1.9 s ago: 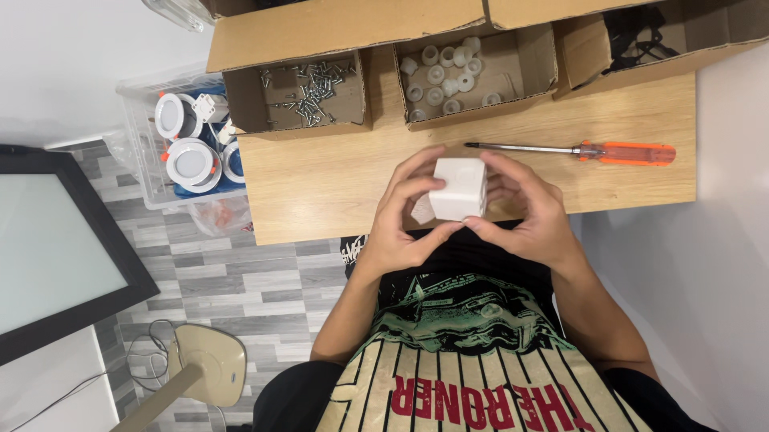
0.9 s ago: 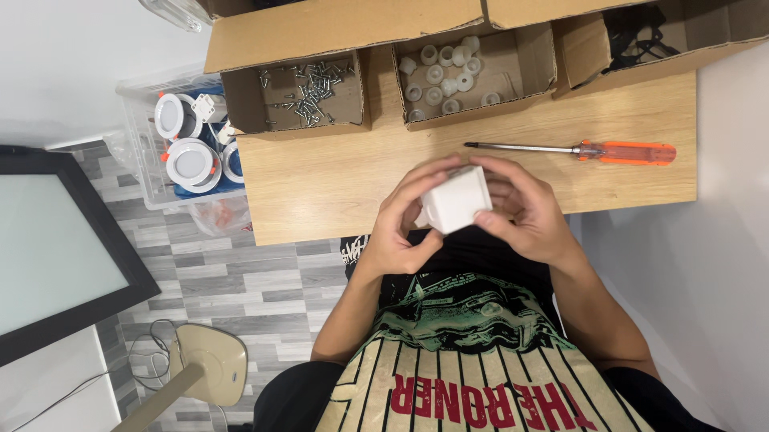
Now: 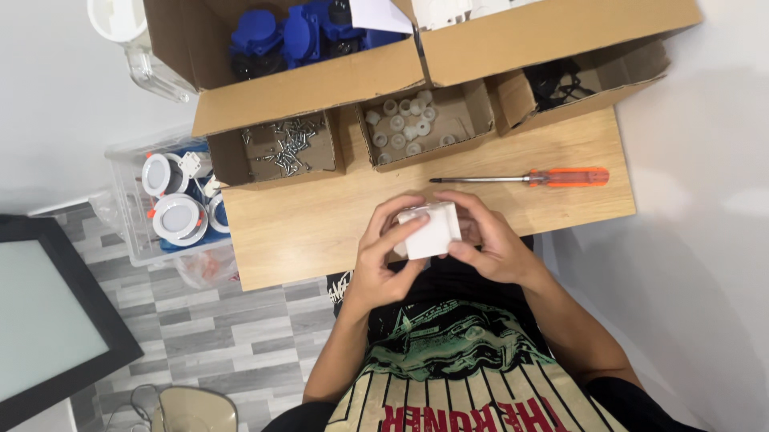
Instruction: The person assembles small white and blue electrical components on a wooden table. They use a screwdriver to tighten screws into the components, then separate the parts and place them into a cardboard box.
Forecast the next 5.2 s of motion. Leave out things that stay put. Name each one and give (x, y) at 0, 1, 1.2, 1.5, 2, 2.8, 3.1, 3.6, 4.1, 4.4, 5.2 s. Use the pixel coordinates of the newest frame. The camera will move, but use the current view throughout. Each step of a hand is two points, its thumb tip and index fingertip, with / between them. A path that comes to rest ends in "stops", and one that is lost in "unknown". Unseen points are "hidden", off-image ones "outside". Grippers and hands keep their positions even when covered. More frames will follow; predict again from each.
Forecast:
white plastic housing: (429, 230) outside outside outside hidden hidden hidden hidden hidden hidden hidden
white socket with blue lid: hidden hidden hidden hidden hidden (386, 54) (383, 54) (353, 106) (371, 236) (390, 255) (387, 267)
left hand: (429, 252)/(428, 216) (432, 239)/(425, 211) (431, 238)/(425, 212) (427, 239)/(423, 214) (438, 244)/(440, 229) (410, 88)/(380, 62) (407, 98)/(377, 68) (357, 116)/(339, 92) (387, 251)/(366, 214) (405, 279)/(392, 245) (410, 278)/(407, 259)
right hand: (447, 247)/(438, 191) (607, 27)/outside outside outside (515, 243)/(514, 229) (537, 276)/(538, 278) (545, 269)/(545, 271) (530, 262)/(529, 261) (431, 263)/(431, 227) (408, 266)/(403, 227) (400, 267)/(399, 229)

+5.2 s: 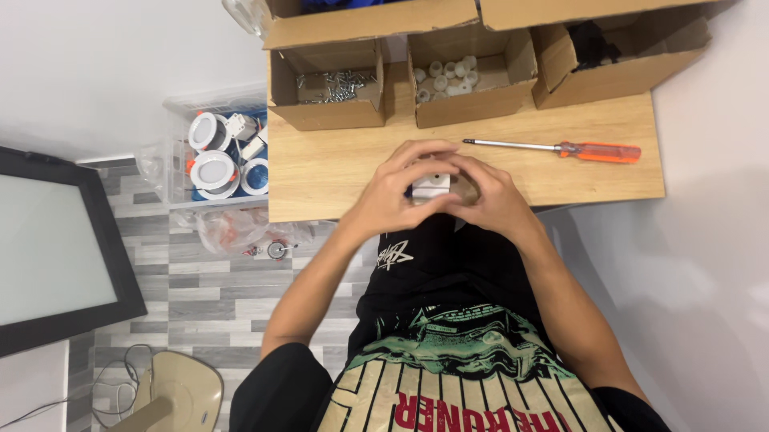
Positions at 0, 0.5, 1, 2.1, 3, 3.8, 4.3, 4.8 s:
white socket with blue lid: (430, 187) (429, 186) (429, 182) (424, 173) (422, 166) (421, 154) (425, 161) (425, 163)
orange-handled screwdriver: (560, 149) (560, 149) (560, 149) (560, 149) (560, 149) (568, 184) (553, 204) (549, 203)
left hand: (454, 193)/(455, 171) (453, 196)/(456, 178) (449, 189)/(455, 173) (437, 117)/(436, 116) (434, 171)/(449, 173) (435, 185)/(417, 138) (447, 183)/(423, 147) (448, 185)/(423, 148)
right hand: (438, 203)/(445, 160) (433, 201)/(443, 159) (433, 200)/(443, 156) (429, 197)/(439, 153) (565, 149)/(585, 122) (610, 189)/(618, 182) (599, 204)/(603, 198) (594, 198)/(598, 196)

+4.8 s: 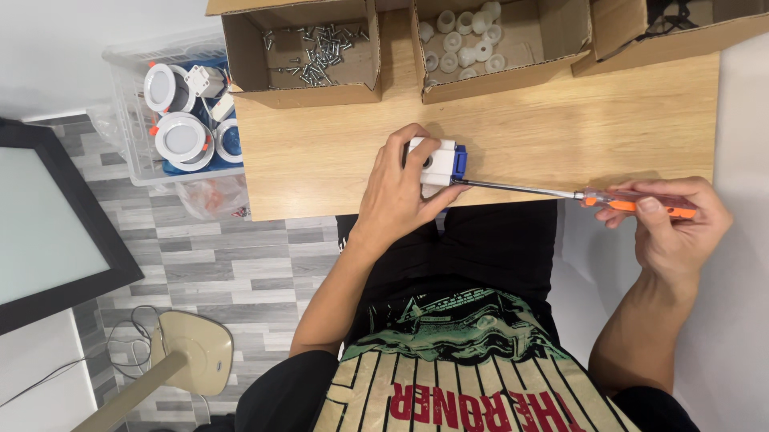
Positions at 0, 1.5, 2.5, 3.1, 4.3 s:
left hand: (465, 186)/(435, 142) (464, 186)/(435, 143) (467, 186)/(437, 142) (450, 189)/(438, 143) (451, 190)/(437, 144)
right hand: (641, 197)/(643, 193) (628, 193)/(620, 184) (607, 216)/(620, 187) (623, 198)/(616, 188) (627, 200)/(619, 194)

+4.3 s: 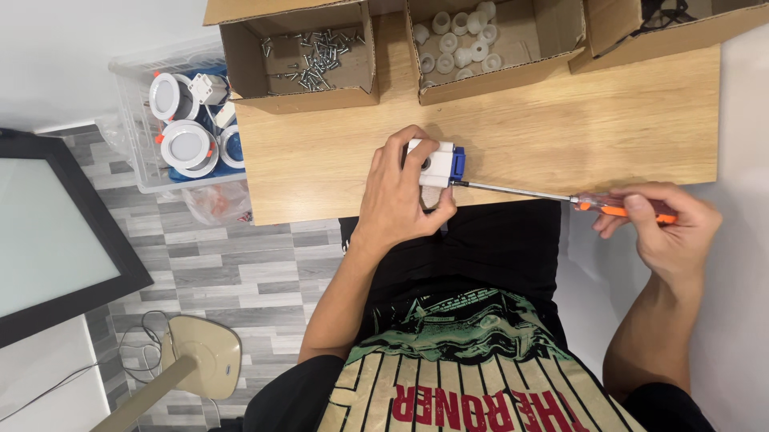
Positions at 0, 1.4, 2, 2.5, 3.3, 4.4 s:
orange-handled screwdriver: (574, 200) (579, 197) (586, 204) (596, 208) (601, 196) (580, 195)
left hand: (449, 191)/(434, 146) (451, 190)/(434, 145) (450, 193)/(432, 146) (417, 184)/(432, 189) (455, 195)/(447, 135) (464, 201)/(455, 167)
right hand: (628, 197)/(621, 191) (608, 220)/(634, 194) (610, 230)/(632, 232) (621, 234)/(647, 236) (671, 207)/(671, 190) (650, 205)/(649, 190)

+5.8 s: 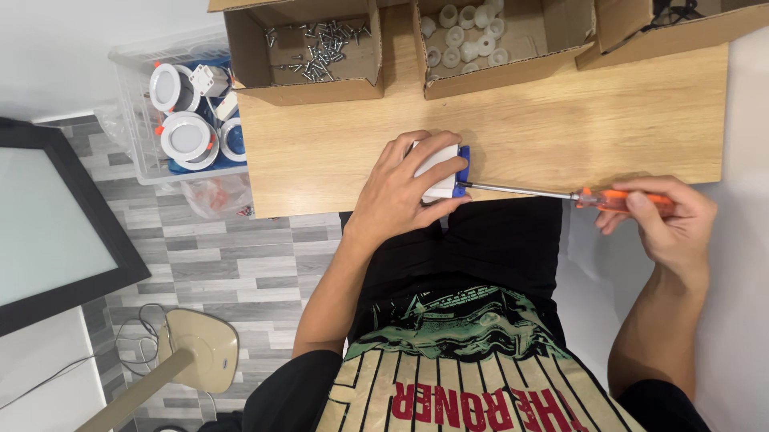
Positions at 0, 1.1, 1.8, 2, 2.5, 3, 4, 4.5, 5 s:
left hand: (469, 195)/(462, 163) (470, 194)/(461, 162) (468, 194)/(460, 162) (468, 193)/(461, 163) (466, 197)/(461, 163) (454, 187)/(461, 164) stops
right hand: (631, 195)/(619, 188) (627, 193)/(624, 188) (624, 200)/(630, 192) (618, 212)/(628, 186) (618, 216)/(643, 194) (613, 216)/(639, 193) (614, 227)/(635, 229) (614, 225)/(640, 237) (638, 211)/(644, 192)

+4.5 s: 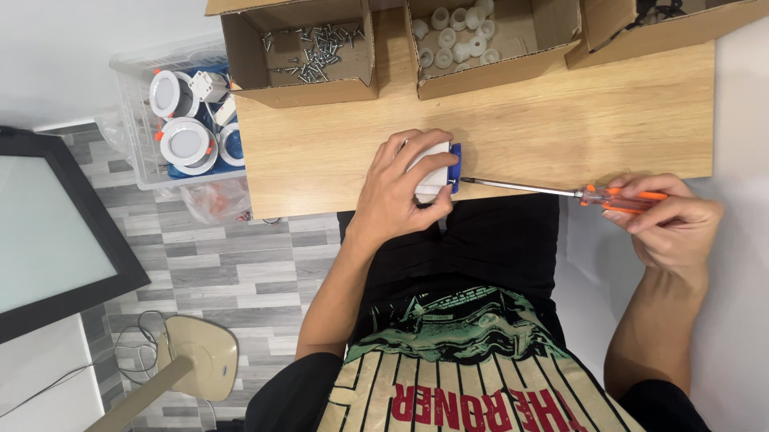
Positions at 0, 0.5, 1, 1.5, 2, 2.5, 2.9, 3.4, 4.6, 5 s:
white socket with blue lid: (434, 167) (435, 168) (434, 171) (431, 164) (435, 161) (433, 142) (430, 135) (428, 141) (443, 140) (443, 142)
orange-handled screwdriver: (580, 194) (576, 192) (586, 194) (594, 177) (602, 169) (598, 163) (601, 171) (586, 179) (574, 180) (575, 177)
left hand: (449, 184)/(452, 162) (451, 183)/(453, 161) (460, 181)/(454, 169) (363, 96)/(357, 89) (458, 186)/(443, 131) (464, 163)/(447, 123) (458, 158)/(446, 138) (451, 157)/(450, 144) (460, 158)/(465, 140) (459, 159)/(466, 141)
right hand: (607, 222)/(632, 233) (629, 207)/(634, 189) (626, 216)/(638, 205) (639, 197)/(655, 183) (652, 193)/(664, 172) (671, 163)/(666, 156) (675, 170)/(671, 162) (657, 176)/(655, 169) (629, 187)/(627, 171) (611, 201)/(630, 171)

